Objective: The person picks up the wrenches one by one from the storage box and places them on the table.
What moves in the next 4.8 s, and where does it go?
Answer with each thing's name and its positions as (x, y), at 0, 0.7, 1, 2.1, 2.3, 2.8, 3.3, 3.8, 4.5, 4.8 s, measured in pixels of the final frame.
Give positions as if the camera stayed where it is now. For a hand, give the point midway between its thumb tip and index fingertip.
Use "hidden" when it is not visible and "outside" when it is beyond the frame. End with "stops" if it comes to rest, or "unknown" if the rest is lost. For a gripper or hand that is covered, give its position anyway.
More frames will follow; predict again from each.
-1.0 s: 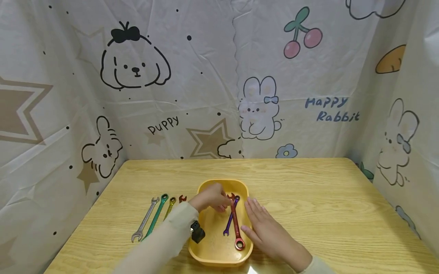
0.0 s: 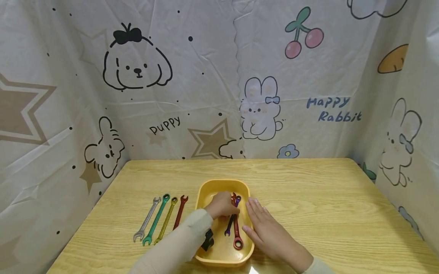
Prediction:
red combination wrench: (236, 220) (230, 216) (230, 216) (227, 203) (223, 199) (193, 195) (161, 199) (139, 210) (139, 215) (140, 215)
left hand: (235, 210) (232, 208) (232, 207) (230, 194) (225, 189) (196, 185) (166, 190) (145, 202) (144, 207) (144, 207)

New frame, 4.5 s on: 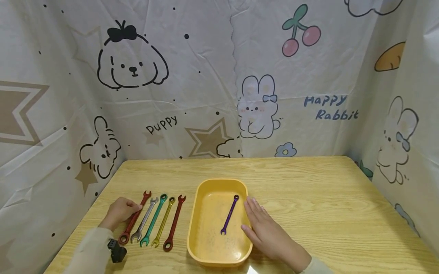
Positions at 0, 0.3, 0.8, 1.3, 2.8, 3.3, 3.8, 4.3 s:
left hand: (141, 207) (141, 208) (141, 207) (140, 206) (223, 189) (231, 206) stops

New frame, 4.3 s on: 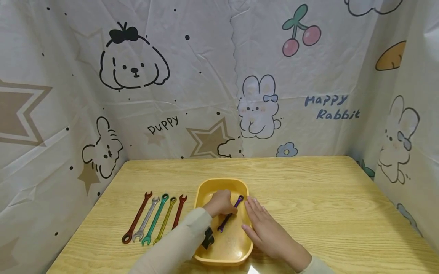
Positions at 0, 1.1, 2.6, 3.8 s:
small purple wrench: (231, 213) (223, 202) (135, 209) (130, 217)
left hand: (231, 207) (225, 198) (139, 201) (134, 211)

